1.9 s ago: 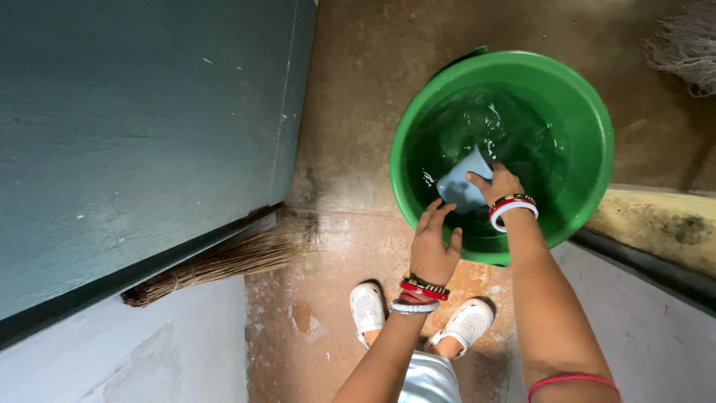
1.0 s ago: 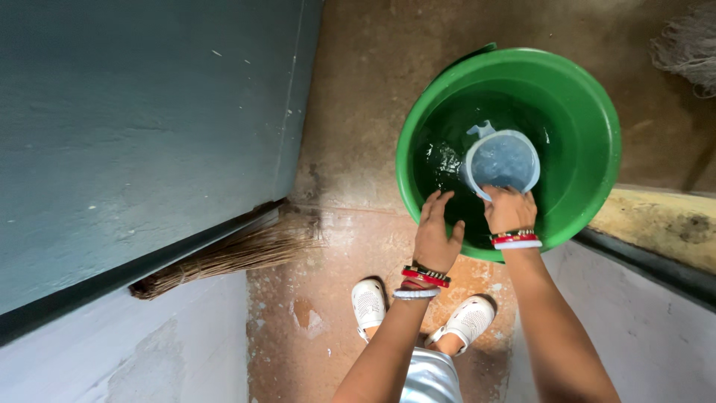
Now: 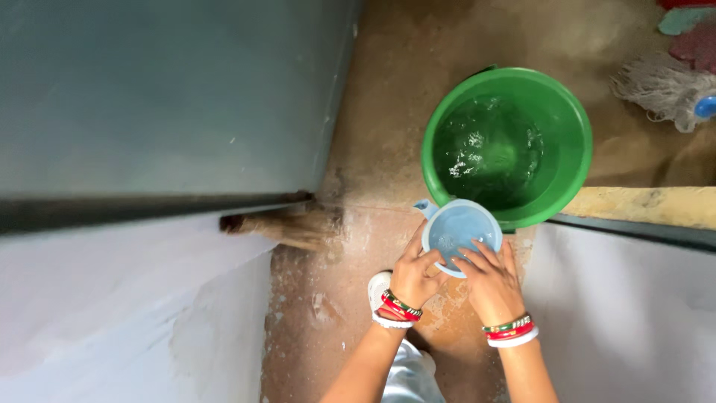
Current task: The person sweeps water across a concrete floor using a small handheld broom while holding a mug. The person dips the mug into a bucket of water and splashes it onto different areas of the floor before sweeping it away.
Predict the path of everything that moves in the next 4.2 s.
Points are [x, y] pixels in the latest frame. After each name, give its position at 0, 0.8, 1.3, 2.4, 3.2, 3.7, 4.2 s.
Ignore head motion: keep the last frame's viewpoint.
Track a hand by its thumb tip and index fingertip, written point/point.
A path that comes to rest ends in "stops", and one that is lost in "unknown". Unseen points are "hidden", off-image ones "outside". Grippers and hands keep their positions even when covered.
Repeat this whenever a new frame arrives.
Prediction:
light blue plastic mug: [461, 236] [331, 331] [288, 331] [277, 328] [353, 336] [375, 330] [394, 328]
brown stick hand broom: [282, 227] [282, 227] [280, 225] [365, 297] [357, 266] [420, 287] [414, 264]
left hand: [449, 270]/[440, 261] [338, 360]/[325, 361] [294, 363]/[284, 359] [283, 352]/[270, 356] [352, 361]/[343, 356] [373, 355]/[365, 350] [389, 352]/[382, 347]
right hand: [473, 275]/[456, 256] [338, 244]/[328, 235] [283, 202]/[287, 199] [352, 360]/[370, 339] [344, 358]/[352, 343] [376, 353]/[392, 340] [403, 326]/[413, 313]

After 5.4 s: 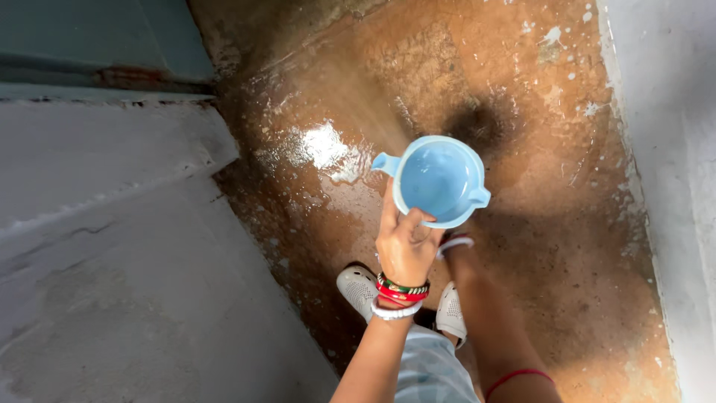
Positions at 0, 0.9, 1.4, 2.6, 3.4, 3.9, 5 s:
light blue plastic mug: [437, 181] [421, 202] [412, 199] [342, 285] [309, 291] [349, 298] [402, 341]
brown stick hand broom: [375, 123] [463, 127] [519, 129] [412, 114] [346, 172] [394, 130] [519, 181]
left hand: [443, 222]/[430, 219] [431, 241]/[417, 241] [423, 236]/[405, 227] [365, 302]/[346, 306] [333, 299]/[326, 314] [371, 312]/[363, 325] [418, 362]/[398, 347]
right hand: [417, 198]/[417, 199] [421, 257]/[430, 242] [487, 234]/[513, 210] [446, 196]/[441, 158] [413, 220]/[393, 189] [432, 197]/[423, 162] [529, 282]/[530, 248]

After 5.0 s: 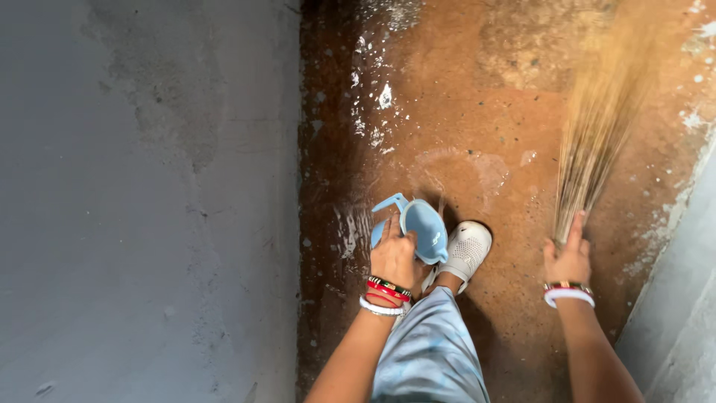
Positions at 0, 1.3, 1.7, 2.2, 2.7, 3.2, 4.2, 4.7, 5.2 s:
light blue plastic mug: [417, 232] outside outside outside outside hidden outside [586, 162] [584, 214]
brown stick hand broom: [593, 146] [702, 115] outside outside outside outside [633, 55] [588, 39] [462, 235]
left hand: [423, 257]/[411, 236] outside outside outside outside unknown
right hand: [541, 247]/[564, 213] outside/[712, 92] outside outside outside outside outside/[521, 29] [493, 67]/[483, 85] [418, 163]/[420, 181]

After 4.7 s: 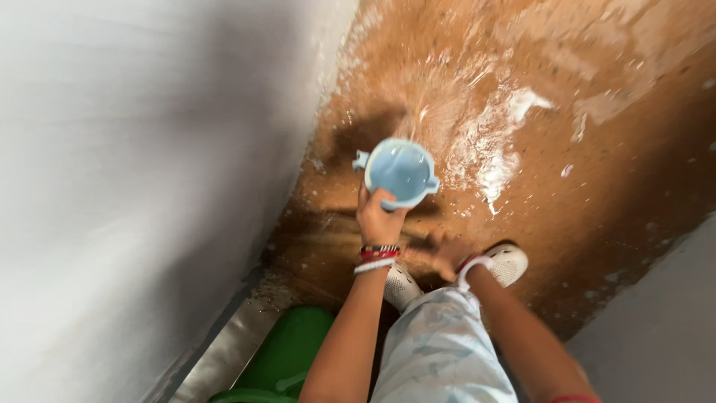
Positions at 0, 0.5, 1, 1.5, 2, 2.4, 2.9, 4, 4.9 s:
light blue plastic mug: [399, 174] [437, 149] [508, 152] [517, 201] [560, 188] [625, 195] [691, 174] outside outside
brown stick hand broom: [352, 237] [521, 105] [492, 100] [442, 261] [605, 141] [637, 153] [634, 130] outside outside
left hand: [410, 201]/[392, 199] [441, 184]/[422, 180] [505, 187]/[489, 183] [504, 230]/[497, 217] [552, 222]/[542, 214] [608, 229]/[599, 221] [658, 207]/[662, 189] outside outside
right hand: [424, 253]/[431, 237] [535, 211]/[541, 190] [520, 166]/[517, 141] [513, 297]/[483, 271] [590, 232]/[611, 217] [615, 239]/[632, 211] [548, 225]/[556, 215] [554, 64]/[607, 56] [632, 28]/outside

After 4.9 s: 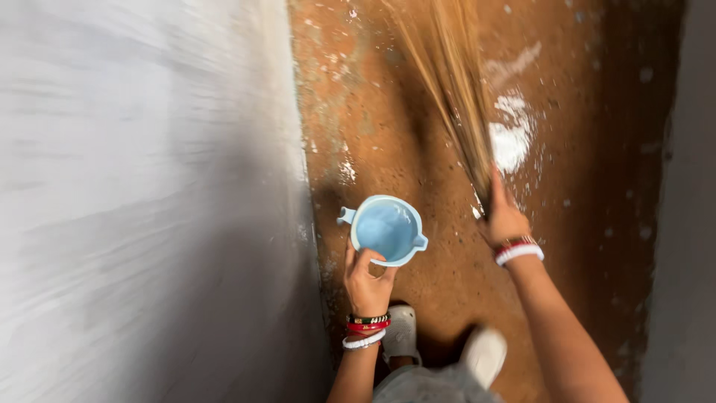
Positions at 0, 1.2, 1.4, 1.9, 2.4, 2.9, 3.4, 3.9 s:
light blue plastic mug: [386, 231] [384, 199] [378, 213] [299, 156] [385, 201] [432, 176] [480, 148] [520, 104]
brown stick hand broom: [464, 112] [452, 273] [450, 294] [427, 256] [441, 72] [465, 166] [498, 228] [547, 71]
left hand: [398, 258]/[380, 259] [405, 210]/[390, 222] [392, 218]/[373, 228] [326, 161]/[306, 177] [411, 214]/[394, 223] [454, 196]/[436, 203] [495, 174]/[475, 173] [535, 130]/[505, 117]
right hand: [482, 224]/[497, 168] [519, 254]/[504, 241] [505, 286]/[466, 286] [508, 235]/[462, 246] [486, 139]/[474, 112] [545, 188]/[532, 171] [593, 239]/[542, 225] [544, 154]/[565, 128]

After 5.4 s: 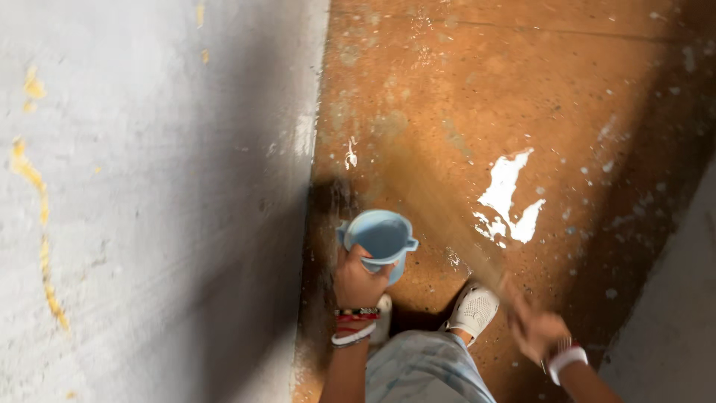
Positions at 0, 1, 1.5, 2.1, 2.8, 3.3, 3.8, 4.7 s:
light blue plastic mug: [377, 243] [403, 224] [450, 177] [488, 100] [465, 35] outside outside outside
brown stick hand broom: [459, 229] [425, 300] [553, 38] [529, 252] [579, 87] [444, 164] outside outside
left hand: [393, 260]/[369, 255] [420, 249]/[399, 249] [464, 206]/[442, 204] [486, 134]/[467, 119] [464, 73]/[444, 59] [474, 29]/[448, 15] outside outside
right hand: [502, 309]/[511, 288] [476, 293]/[461, 271] [545, 127]/[565, 97] [485, 216]/[495, 222] [516, 114]/[525, 128] [487, 176]/[494, 166] outside outside

